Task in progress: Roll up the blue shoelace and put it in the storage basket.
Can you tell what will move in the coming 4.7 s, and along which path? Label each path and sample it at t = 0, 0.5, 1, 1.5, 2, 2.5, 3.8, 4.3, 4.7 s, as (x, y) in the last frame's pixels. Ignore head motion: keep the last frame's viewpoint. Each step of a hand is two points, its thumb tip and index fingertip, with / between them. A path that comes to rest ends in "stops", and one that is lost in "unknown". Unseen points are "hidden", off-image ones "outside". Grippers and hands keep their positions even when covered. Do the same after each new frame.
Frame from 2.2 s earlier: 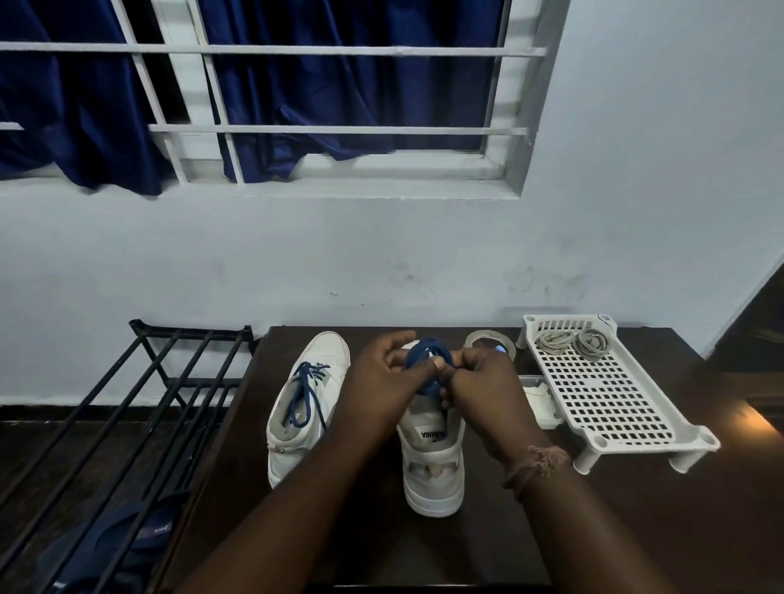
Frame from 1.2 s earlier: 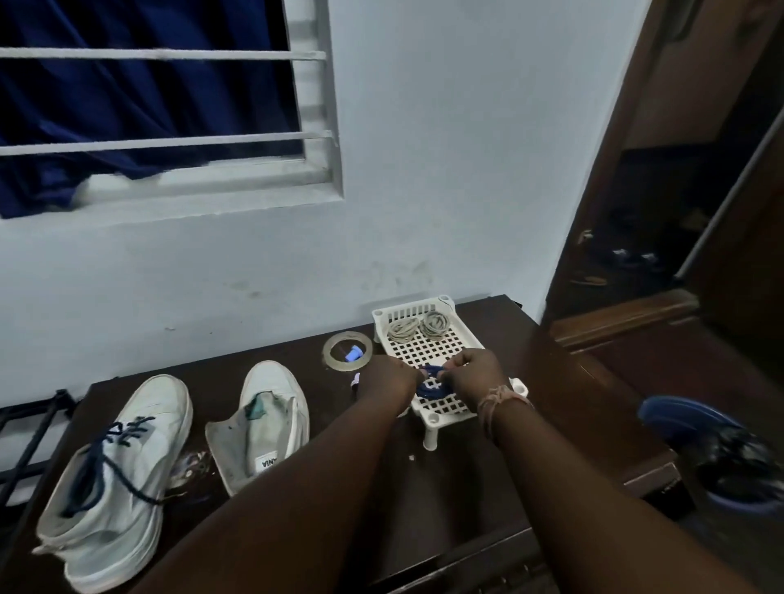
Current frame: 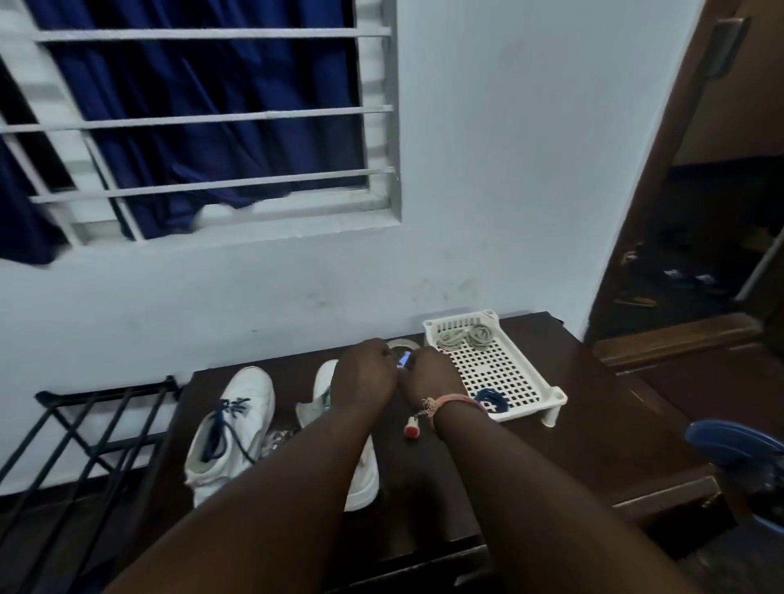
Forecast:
white sneaker without lace: (349, 441) (329, 444) (313, 432) (238, 440) (209, 440) stops
white sneaker with blue lace: (230, 431) (230, 431) (235, 441) (184, 386) (218, 342) (330, 438) (326, 451) (331, 452) (332, 453)
loose blue shoelace: (225, 423) (225, 423) (227, 414) (166, 361) (208, 314) (323, 404) (329, 415) (334, 416) (312, 403)
left hand: (385, 358)/(389, 364) (305, 414)/(311, 407) (216, 413)/(207, 434) (157, 364)/(141, 390) (183, 326)/(177, 340) (320, 417)/(316, 434) (313, 450)/(314, 428) (327, 438)/(316, 419) (333, 428)/(325, 400)
right hand: (401, 370)/(405, 371) (336, 403)/(367, 387) (326, 437)/(336, 427) (260, 452)/(263, 420) (287, 365)/(276, 397) (325, 422)/(326, 425) (340, 411)/(345, 427) (358, 386)/(348, 388) (303, 345)/(291, 335)

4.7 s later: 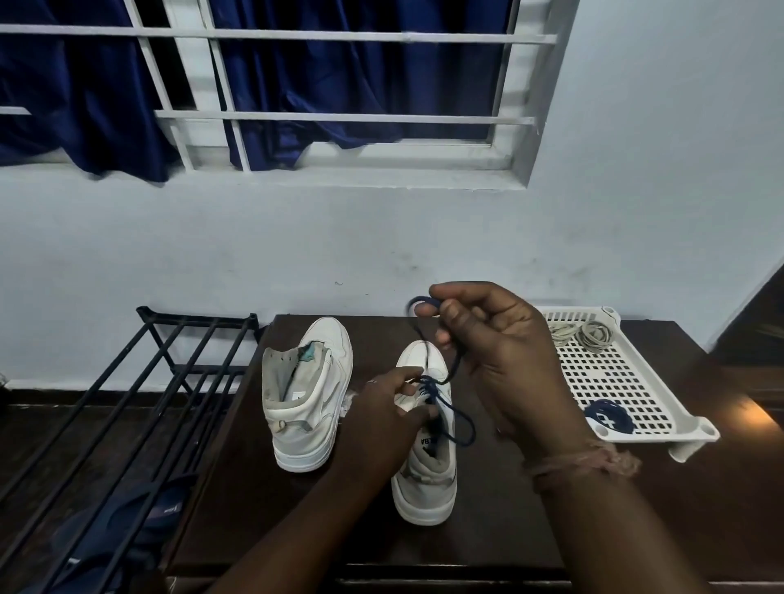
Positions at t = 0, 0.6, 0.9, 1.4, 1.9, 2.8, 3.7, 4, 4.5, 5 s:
loose blue shoelace: (436, 380) (434, 402) (426, 389) (443, 395) (434, 386) (431, 386) (429, 382) (428, 386) (427, 390) (426, 394)
left hand: (434, 408)/(426, 374) (425, 391)/(431, 385) (427, 398)/(433, 393) (443, 376)/(426, 398) (424, 383)/(428, 388) (428, 402)/(420, 392) (416, 371)/(417, 355) (348, 322)/(341, 330) (376, 346)/(352, 326) (398, 404)/(407, 386)
right hand: (442, 309)/(434, 294) (463, 404)/(455, 395) (435, 402)/(432, 400) (453, 365)/(455, 350) (445, 399)/(438, 403) (428, 411)/(440, 404) (451, 340)/(454, 369) (518, 300)/(516, 328) (456, 348)/(454, 357) (444, 408)/(438, 404)

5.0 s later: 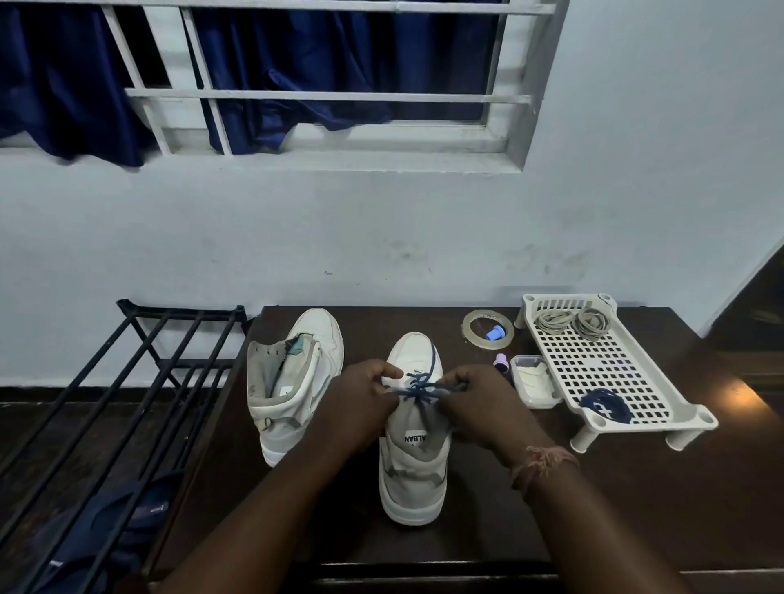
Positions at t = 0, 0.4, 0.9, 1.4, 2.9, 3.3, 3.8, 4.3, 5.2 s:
loose blue shoelace: (419, 387) (415, 388) (415, 388) (408, 386) (393, 374) (388, 384) (396, 376) stops
left hand: (390, 397)/(400, 379) (391, 393)/(402, 372) (407, 388)/(409, 387) (418, 389)/(420, 373) (362, 328)/(370, 336) (339, 355)/(347, 332) (392, 381)/(381, 394) (372, 386)/(375, 394) (379, 382)/(380, 390)
right hand: (438, 401)/(432, 397) (437, 373)/(447, 364) (422, 391)/(437, 392) (423, 396)/(439, 400) (428, 404)/(440, 408) (427, 401)/(429, 387) (407, 386)/(406, 391) (409, 385)/(399, 369) (415, 365)/(409, 372)

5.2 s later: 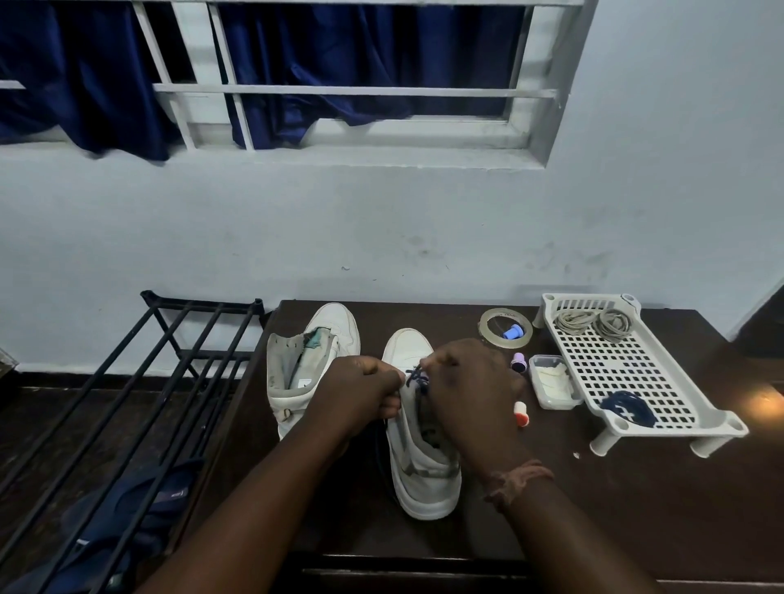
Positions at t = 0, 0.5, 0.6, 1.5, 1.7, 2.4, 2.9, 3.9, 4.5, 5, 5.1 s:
left hand: (397, 377)/(398, 385) (395, 377)/(399, 386) (396, 377)/(398, 387) (411, 385)/(403, 386) (398, 390)/(405, 381) (406, 361)/(409, 344) (375, 327)/(377, 321) (384, 323)/(391, 328) (320, 326)/(318, 300) (400, 376)/(396, 383) (401, 378)/(402, 386)
right hand: (434, 362)/(428, 369) (418, 382)/(415, 383) (428, 363)/(422, 372) (451, 386)/(450, 392) (453, 393)/(452, 400) (443, 387)/(446, 399) (440, 385)/(446, 400) (443, 376)/(451, 398) (444, 389)/(421, 381) (444, 371)/(444, 381) (457, 368)/(459, 379)

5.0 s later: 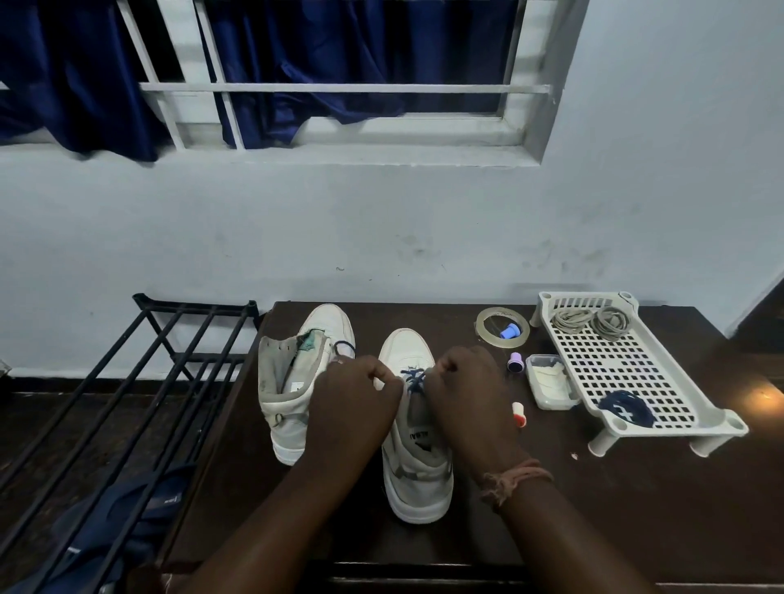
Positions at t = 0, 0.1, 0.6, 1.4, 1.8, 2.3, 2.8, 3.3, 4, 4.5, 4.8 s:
loose blue shoelace: (413, 380) (415, 379) (414, 375) (416, 377) (407, 372) (417, 378) (415, 379) (415, 379) (417, 379) (431, 381) (418, 372)
left hand: (393, 378)/(390, 386) (395, 381)/(396, 389) (387, 388)/(392, 394) (381, 385)/(392, 391) (381, 384)/(393, 390) (382, 385)/(393, 391) (419, 385)/(411, 389) (387, 402)/(404, 375) (384, 367)/(386, 368) (419, 376)/(413, 383) (426, 382)/(420, 362)
right hand: (439, 373)/(439, 383) (452, 369)/(454, 380) (450, 334)/(451, 355) (442, 363)/(446, 328) (410, 378)/(404, 388) (471, 317)/(468, 328) (429, 386)/(431, 385) (448, 400)/(448, 400) (452, 399)/(453, 399) (447, 396)/(445, 401) (444, 395)/(445, 400)

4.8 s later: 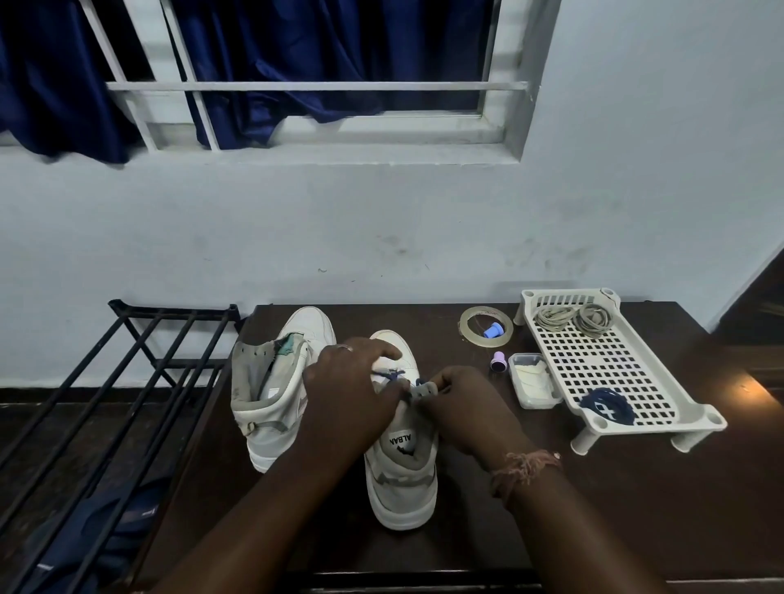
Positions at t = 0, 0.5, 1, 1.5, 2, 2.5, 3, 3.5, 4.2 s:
loose blue shoelace: (393, 376) (397, 378) (409, 385) (395, 383) (395, 382) (380, 361) (373, 370) (391, 380) (386, 376)
left hand: (404, 386)/(397, 365) (374, 337)/(379, 342) (393, 377)/(392, 383) (368, 329)/(373, 336) (371, 359)/(374, 363) (370, 375)/(366, 390) (363, 407)/(372, 401) (367, 394)/(376, 398) (367, 394)/(378, 397)
right hand: (423, 398)/(424, 403) (424, 398)/(427, 403) (423, 397)/(427, 398) (424, 400)/(426, 399) (426, 399)/(424, 398) (397, 387)/(384, 380) (386, 400)/(378, 396) (434, 371)/(432, 366) (402, 390)/(398, 370)

